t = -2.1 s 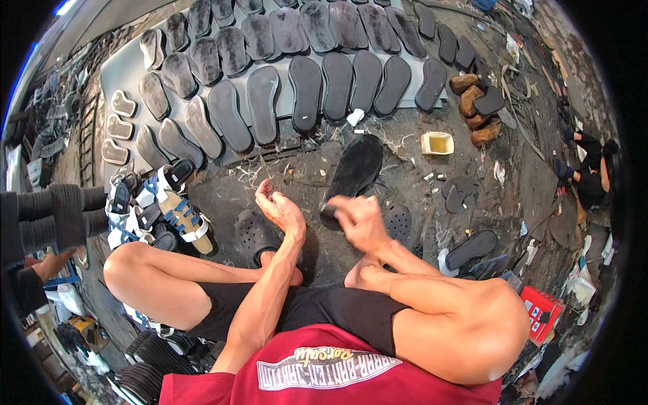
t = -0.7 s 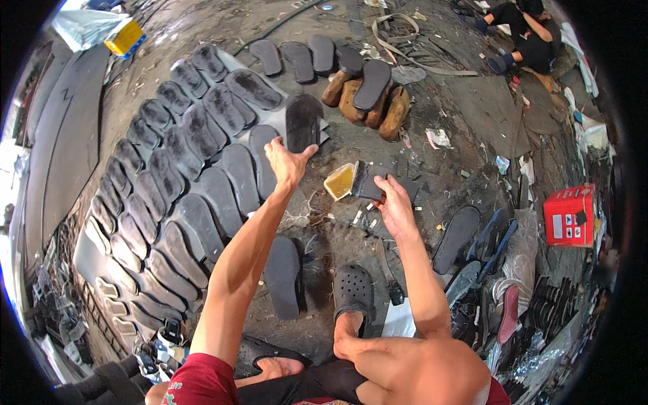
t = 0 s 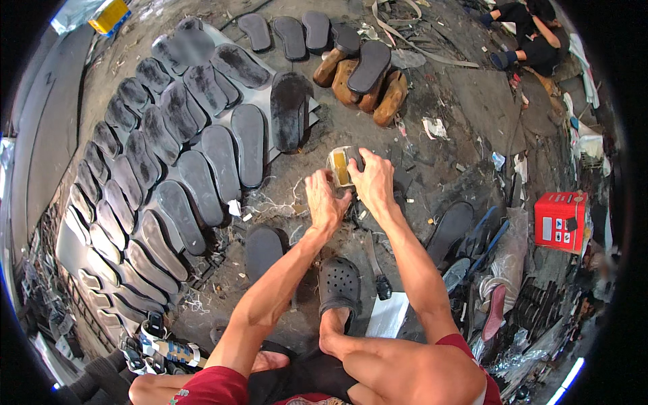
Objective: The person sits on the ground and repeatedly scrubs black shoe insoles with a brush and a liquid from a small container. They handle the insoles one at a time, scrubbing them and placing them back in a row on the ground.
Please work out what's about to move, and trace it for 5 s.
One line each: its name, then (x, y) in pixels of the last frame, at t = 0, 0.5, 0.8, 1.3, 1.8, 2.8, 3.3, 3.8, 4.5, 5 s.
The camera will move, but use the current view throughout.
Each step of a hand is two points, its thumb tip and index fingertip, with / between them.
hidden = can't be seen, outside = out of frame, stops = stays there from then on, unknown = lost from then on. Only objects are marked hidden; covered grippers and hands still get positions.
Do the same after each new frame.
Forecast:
flat black brush: (353, 160) (364, 158) (363, 215) (271, 247) (257, 258) (266, 236) (271, 276) (258, 240) (350, 199) (354, 191)
left hand: (347, 192)/(329, 171) (340, 191)/(330, 149) (301, 208)/(282, 174) (293, 296)/(259, 287) (294, 293)/(263, 285) (291, 285)/(253, 277) (253, 298)/(238, 290) (285, 293)/(259, 285) (288, 293)/(255, 281) (278, 296)/(259, 290)
right hand: (352, 159)/(361, 151) (367, 152)/(369, 150) (366, 203)/(361, 202) (271, 253)/(277, 243) (265, 267)/(253, 266) (275, 234)/(268, 223) (278, 277)/(272, 264) (267, 243)/(260, 236) (353, 194)/(350, 177) (362, 184)/(360, 174)

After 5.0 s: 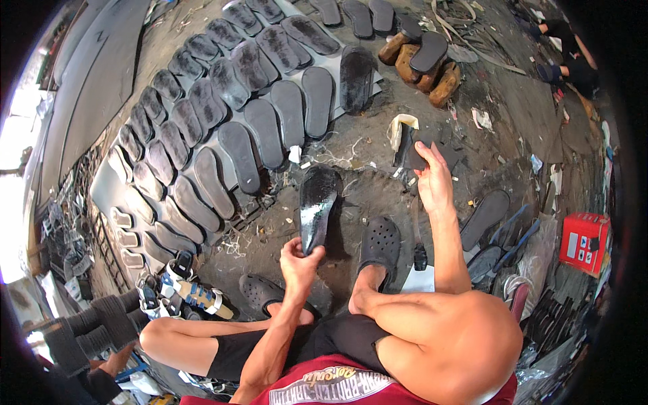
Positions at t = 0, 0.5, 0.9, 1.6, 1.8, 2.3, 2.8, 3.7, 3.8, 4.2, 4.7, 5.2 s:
flat black brush: (411, 150) (425, 148) (399, 149) (309, 179) (309, 187) (308, 208) (321, 179) (317, 184) (313, 207) (358, 185) (416, 165) (415, 132)
black insole: (317, 208) (314, 86) (320, 100) stops
black insole: hidden (315, 217) (321, 207) (324, 214) (322, 223) (323, 220) (323, 212) (321, 212) (321, 213) (320, 211) (305, 183) (287, 113)
left hand: (320, 247)/(302, 240) (318, 109)/(291, 107) (328, 224)/(301, 209) (336, 252)/(307, 235) (335, 252)/(306, 236) (335, 252)/(307, 235) (328, 242)/(304, 224) (327, 249)/(304, 233) (314, 252)/(293, 239) (331, 244)/(300, 230) (294, 216)/(300, 215) (298, 145)/(264, 134)
right hand: (420, 143)/(418, 137) (431, 141)/(429, 136) (402, 145)/(395, 134) (316, 188)/(306, 177) (314, 212)/(301, 214) (320, 210)/(308, 205) (329, 185)/(322, 174) (325, 187)/(318, 180) (322, 213)/(314, 206) (356, 183)/(359, 173) (418, 160)/(416, 150) (414, 131)/(423, 125)

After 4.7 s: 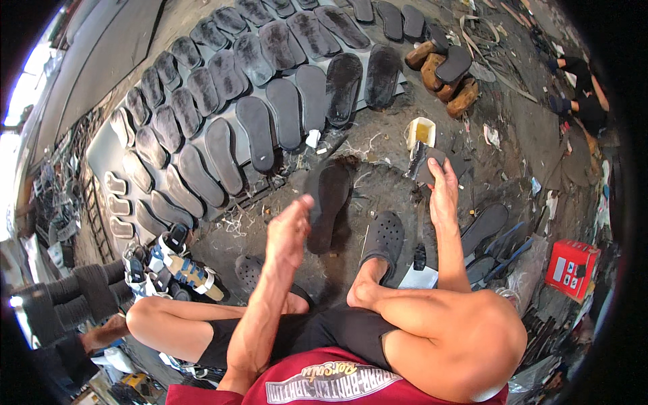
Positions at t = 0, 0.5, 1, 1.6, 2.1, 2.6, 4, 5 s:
flat black brush: (427, 165) (428, 134) (423, 134) (456, 148) (340, 193) hidden hidden (323, 227)
black insole: (322, 167) (304, 97) stops
left hand: (305, 199)/(309, 200) (310, 130)/(277, 115) (407, 158)/(411, 117) (367, 165)/(357, 139) (333, 245)/(306, 228) (335, 243)/(304, 224) (335, 242)/(303, 223) (300, 238)/(281, 225)
right hand: (431, 160)/(429, 151) (428, 134)/(436, 129) (426, 130)/(429, 132) (467, 133)/(455, 123) (342, 189)/(351, 185) (324, 196)/(311, 194) (313, 198)/(305, 193) (333, 231)/(328, 218)

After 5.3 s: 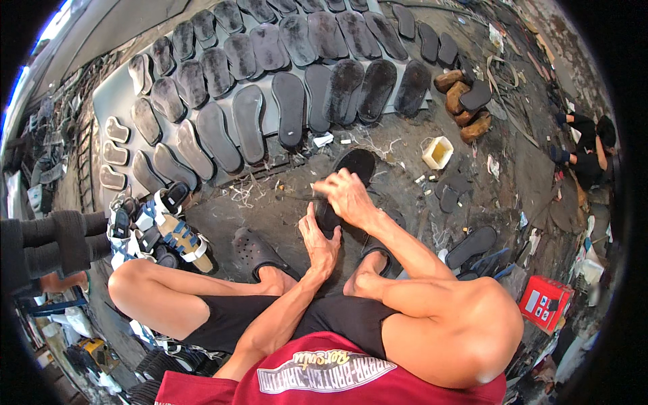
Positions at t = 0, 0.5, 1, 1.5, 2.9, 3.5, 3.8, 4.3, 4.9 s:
flat black brush: (318, 192) (317, 227) (412, 160) (400, 165) (358, 171) (355, 173) (353, 175) (346, 165) (350, 158)
black insole: (343, 189) (348, 184) (347, 187) (321, 111) (302, 106) stops
left hand: (336, 228)/(310, 202) (281, 216)/(264, 202) (341, 224)/(313, 200) (293, 106)/(281, 107) (335, 236)/(313, 208) (302, 224)/(290, 202) (332, 233)/(315, 214) (337, 229)/(318, 206) (338, 229)/(318, 205)
right hand: (328, 195)/(320, 188) (324, 234)/(318, 225) (420, 156)/(420, 149) (408, 160)/(405, 155) (364, 181)/(356, 172) (339, 231)/(331, 223) (353, 175)/(353, 167) (350, 172)/(349, 161) (352, 167)/(350, 157)

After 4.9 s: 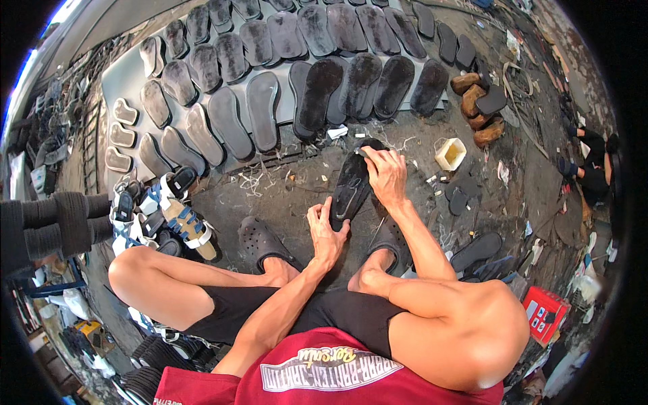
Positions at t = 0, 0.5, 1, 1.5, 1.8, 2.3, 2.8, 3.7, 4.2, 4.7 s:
flat black brush: (362, 152) (350, 204) (465, 155) (458, 167) (454, 158) (460, 157) (454, 154) (478, 178) (391, 167) (362, 147)
black insole: (354, 184) (353, 183) (358, 181) (328, 74) (282, 92) (286, 100) stops
left hand: (346, 223)/(328, 198) (295, 215)/(281, 201) (350, 219)/(328, 195) (282, 105)/(285, 106) (285, 126)/(253, 111) (394, 170)/(396, 138) (429, 166)/(446, 134) (421, 160)/(436, 123) (341, 231)/(315, 205) (341, 230)/(323, 203)
right hand: (365, 161)/(363, 151) (356, 202)/(356, 191) (468, 150)/(480, 148) (457, 166)/(461, 162) (453, 157)/(460, 152) (461, 152)/(466, 153) (454, 155)/(460, 152) (489, 172)/(483, 167) (402, 163)/(400, 162) (365, 153)/(364, 143)

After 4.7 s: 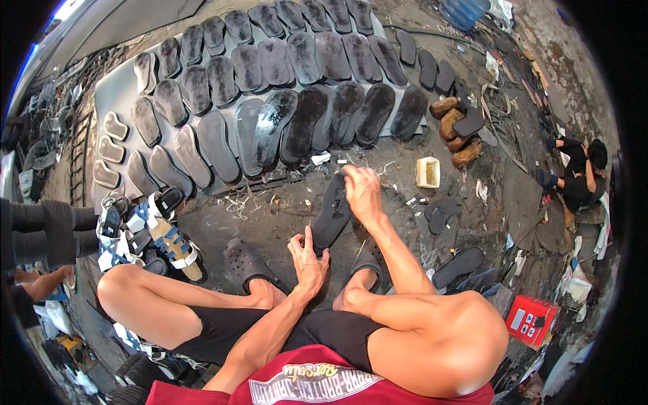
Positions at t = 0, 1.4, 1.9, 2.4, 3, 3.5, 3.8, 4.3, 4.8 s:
flat black brush: (344, 172) (340, 197) (340, 195) (340, 191) (400, 181) (398, 185) (375, 190) (357, 191) (328, 182)
black insole: (332, 211) (333, 213) (331, 211) (335, 207) (340, 200) (316, 149) (224, 123) (231, 143) (231, 143)
left hand: (324, 252)/(307, 227) (322, 250)/(305, 223) (322, 251)/(305, 232) (322, 244)/(308, 225) (334, 238)/(315, 214) (275, 172)/(282, 180) (239, 151)/(215, 151) (327, 245)/(312, 215) (325, 249)/(309, 222)
right hand: (347, 178)/(346, 168) (347, 206)/(345, 194) (344, 197)/(343, 187) (344, 197)/(344, 187) (407, 179)/(405, 168) (405, 184)/(402, 176) (382, 184)/(377, 177) (359, 187)/(362, 185) (336, 185)/(327, 177)

